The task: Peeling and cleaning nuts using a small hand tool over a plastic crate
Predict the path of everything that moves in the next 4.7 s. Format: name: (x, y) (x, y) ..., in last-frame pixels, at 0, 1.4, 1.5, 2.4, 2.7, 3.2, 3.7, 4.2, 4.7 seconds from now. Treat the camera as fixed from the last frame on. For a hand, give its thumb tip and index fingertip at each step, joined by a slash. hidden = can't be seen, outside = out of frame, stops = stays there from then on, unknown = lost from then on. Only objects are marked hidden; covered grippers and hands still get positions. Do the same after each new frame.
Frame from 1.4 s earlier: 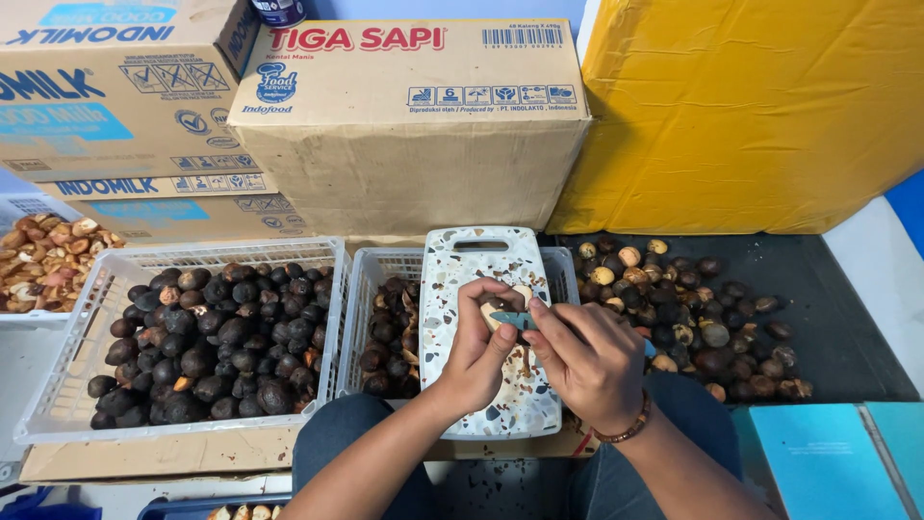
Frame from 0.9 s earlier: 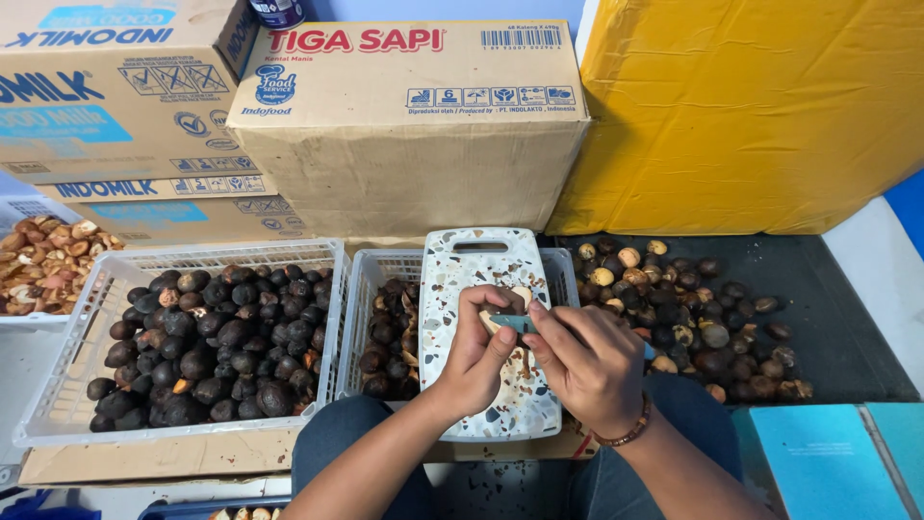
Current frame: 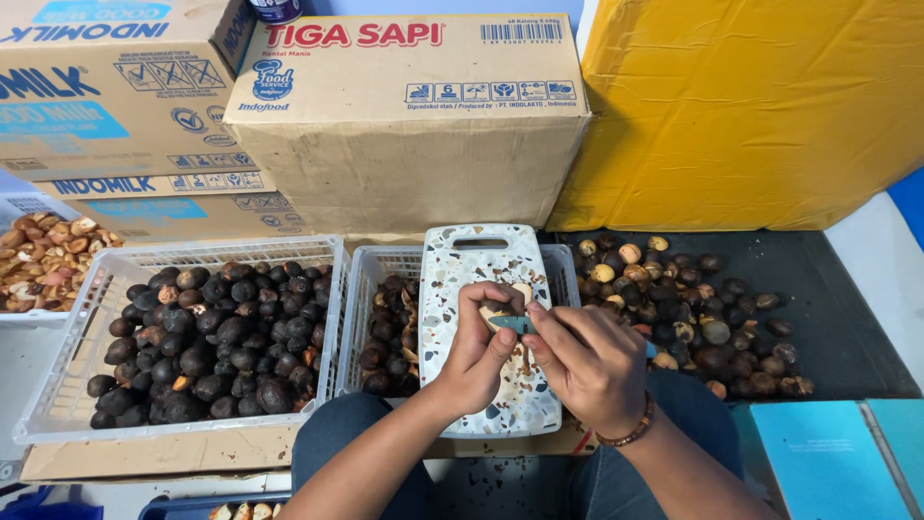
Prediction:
small teal paring knife: (518, 324) (520, 324) (519, 324) (520, 324) (518, 326) (520, 323) (518, 328) (518, 327) (579, 344)
left hand: (506, 332)/(504, 304) (508, 333)/(509, 300) (509, 331)/(511, 305) (507, 333)/(518, 317) (507, 336)/(511, 308) (507, 331)/(518, 318) (508, 337)/(508, 304) (504, 335)/(511, 314) (483, 340)/(504, 299)

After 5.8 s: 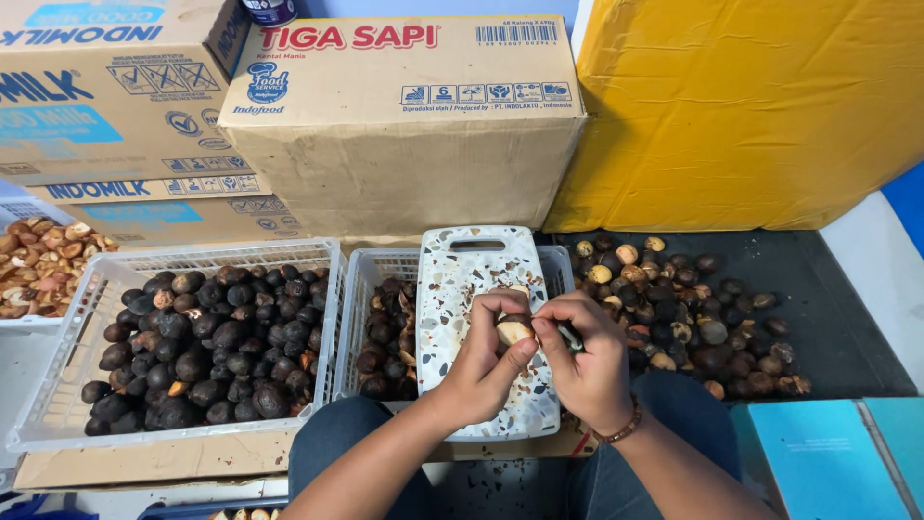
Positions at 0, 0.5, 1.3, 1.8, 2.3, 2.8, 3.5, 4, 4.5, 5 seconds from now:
small teal paring knife: (570, 337) (572, 319) (565, 315) (527, 319) (521, 326) (521, 326) (517, 335) (518, 337) (515, 346) (516, 345)
partly peeled brown nut: (514, 329) (497, 304) (500, 306) (503, 310) (506, 311) (505, 314) (500, 320) (498, 327) stops
left hand: (529, 340)/(519, 314) (489, 294)/(504, 279) (489, 303)/(511, 273) (510, 325)/(513, 287) (505, 333)/(524, 293) (508, 331)/(521, 311) (495, 340)/(510, 309) (491, 344)/(509, 319) (487, 355)/(509, 324) (489, 354)/(512, 328)
right hand: (542, 320)/(540, 320) (543, 300)/(535, 300) (583, 325)/(540, 307) (525, 328)/(536, 311) (524, 339)/(535, 323) (523, 342)/(535, 321) (519, 351)/(533, 327) (523, 351)/(533, 330) (514, 360)/(530, 338) (516, 361)/(531, 339)

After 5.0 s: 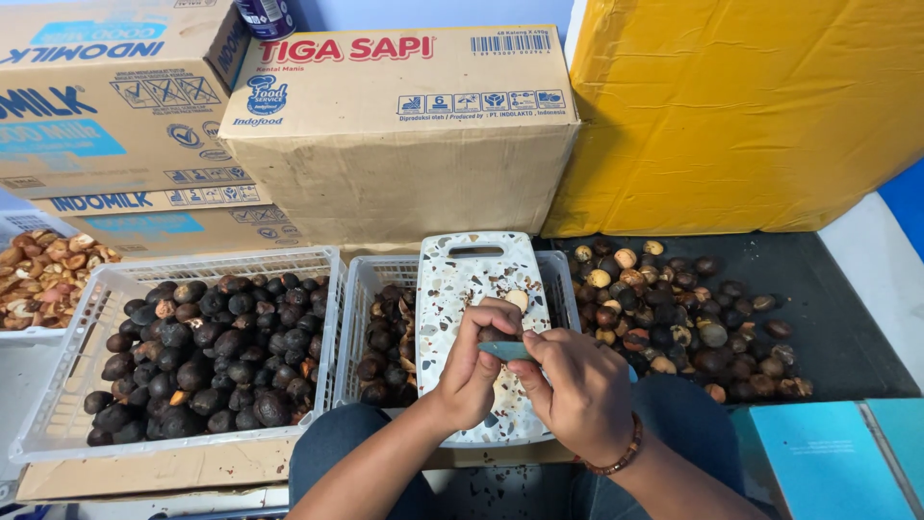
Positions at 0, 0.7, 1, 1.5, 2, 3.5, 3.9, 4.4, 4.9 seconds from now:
left hand: (486, 358)/(510, 332) (489, 352)/(516, 318) (489, 353)/(516, 318) (488, 351)/(515, 323) (490, 346)/(514, 327) (514, 356)/(498, 316) (508, 350)/(517, 318) (507, 347)/(516, 330) (505, 346)/(514, 335)

